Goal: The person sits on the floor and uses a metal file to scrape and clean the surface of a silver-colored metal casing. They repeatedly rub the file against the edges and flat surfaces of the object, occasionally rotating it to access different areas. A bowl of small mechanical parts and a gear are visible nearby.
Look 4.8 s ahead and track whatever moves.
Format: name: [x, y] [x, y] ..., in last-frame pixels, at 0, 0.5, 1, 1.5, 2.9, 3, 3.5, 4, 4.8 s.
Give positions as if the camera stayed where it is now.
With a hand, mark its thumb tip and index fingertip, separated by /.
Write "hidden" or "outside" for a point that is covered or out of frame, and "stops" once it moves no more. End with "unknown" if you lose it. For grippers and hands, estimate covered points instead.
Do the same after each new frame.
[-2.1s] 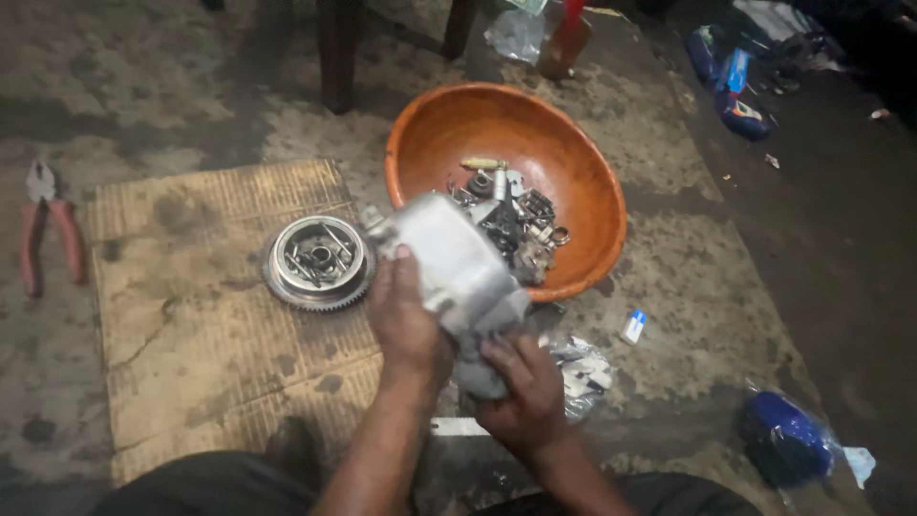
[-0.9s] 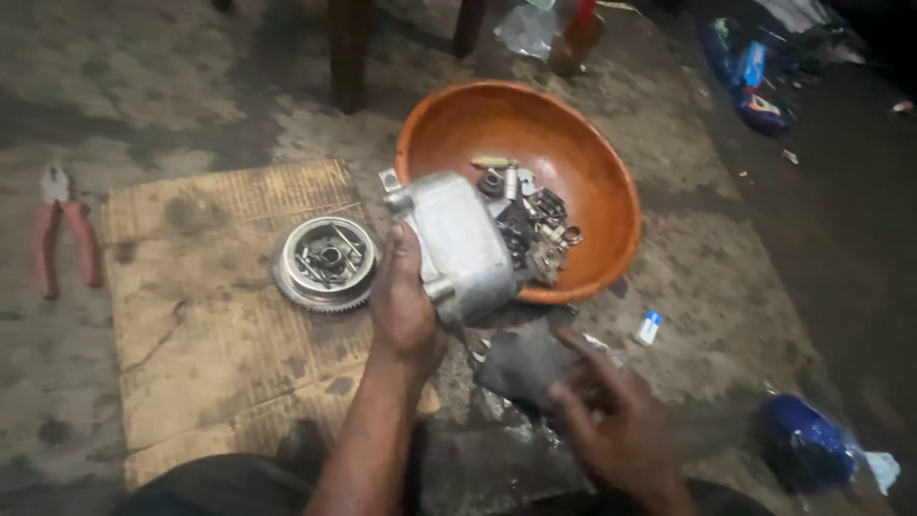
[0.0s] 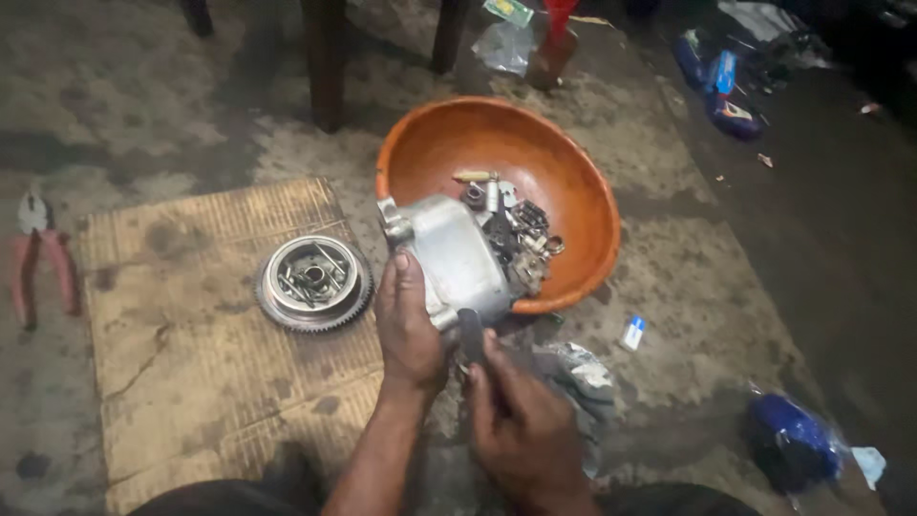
silver metal engine casing: [450, 262] [444, 272] [451, 268] [447, 267] [495, 280] [484, 281] [519, 274] [520, 277] [509, 281]
flat metal file blade: [474, 348] [462, 331] [475, 298] [508, 376] [495, 290] [515, 383] [606, 350] [619, 366] [548, 352]
left hand: [401, 256]/[433, 237] [391, 265]/[423, 238] [413, 261]/[446, 247] [396, 250]/[425, 229] [459, 276]/[489, 280] [449, 268]/[468, 260] [479, 271]/[510, 276] [483, 276]/[503, 297] [477, 278]/[506, 284]
right hand: [473, 354]/[484, 317] [474, 345]/[487, 310] [479, 334]/[496, 297] [489, 389]/[501, 356] [500, 350]/[505, 304] [513, 394]/[504, 349] [505, 334]/[501, 309] [503, 344]/[502, 326] [504, 373]/[503, 359]

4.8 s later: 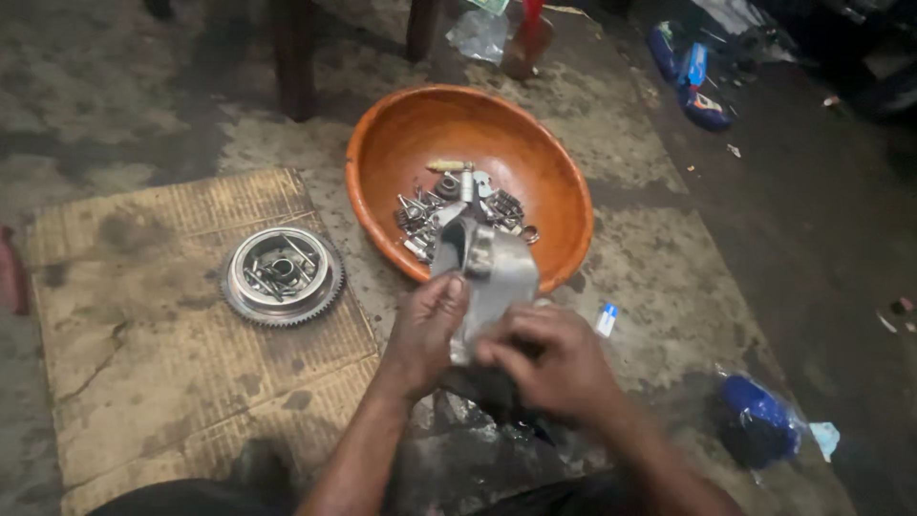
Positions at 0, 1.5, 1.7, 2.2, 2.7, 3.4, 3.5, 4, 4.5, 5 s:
silver metal engine casing: [490, 280] [480, 283] [476, 284] [466, 279] [465, 271] [403, 257] [407, 256] [468, 283] [467, 262] [519, 323]
flat metal file blade: [527, 348] [570, 279] [586, 287] [583, 288] [558, 296] [545, 364] [541, 379] [512, 503] stops
dark grey rag: [490, 393] [490, 393] [490, 393] [490, 393] [490, 393] [490, 393] [476, 388] [495, 271] [561, 470] [566, 265]
left hand: [459, 277]/[488, 283] [436, 262]/[475, 266] [427, 257]/[464, 253] [416, 257]/[456, 251] [413, 259]/[453, 252] [337, 242]/[377, 218] [344, 241]/[383, 219] [468, 283]/[481, 283] [408, 245]/[438, 236] [498, 308]/[513, 295]
right hand: [486, 370]/[485, 356] [542, 318]/[555, 295] [540, 315]/[562, 305] [535, 306]/[562, 284] [522, 301]/[550, 294] [512, 380]/[527, 352] [513, 385]/[522, 352] [476, 238]/[507, 212] [592, 362]/[575, 331] [556, 215]/[512, 229]

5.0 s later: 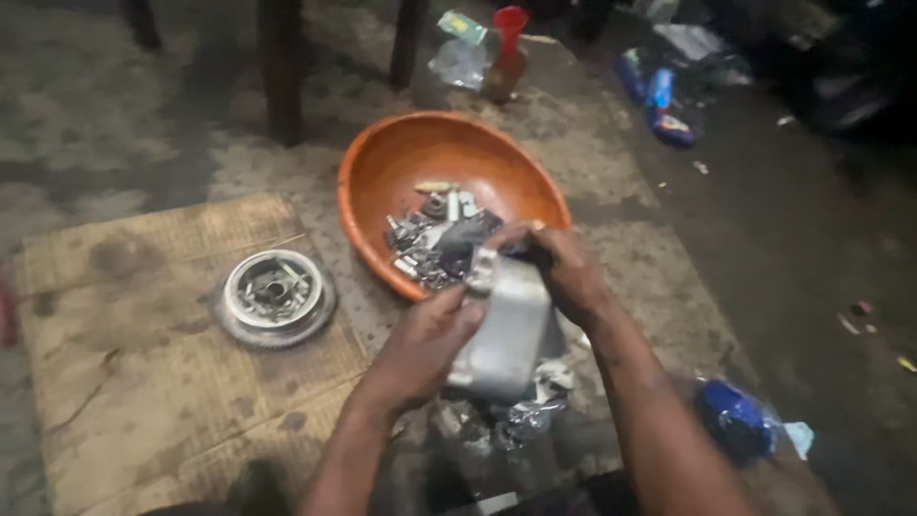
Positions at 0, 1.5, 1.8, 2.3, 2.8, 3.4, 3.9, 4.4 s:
silver metal engine casing: [502, 327] [493, 268] [491, 248] [440, 267] [449, 269] [421, 256] [462, 298] [481, 313]
dark grey rag: [527, 258] [617, 364] [592, 255] [643, 325] [607, 228] [593, 247] [629, 214] [676, 277]
left hand: [481, 312]/[496, 301] [457, 287]/[459, 270] [459, 284]/[462, 272] [379, 289]/[395, 264] [373, 287]/[392, 264] [377, 295]/[395, 266] [407, 305]/[425, 286] [409, 313]/[425, 316]
right hand: [534, 223]/[493, 238] [621, 347]/[590, 330] [484, 318]/[520, 285] [627, 323]/[624, 284] [534, 290]/[533, 242] [495, 300]/[509, 268] [550, 260]/[526, 243] [549, 330]/[548, 306]

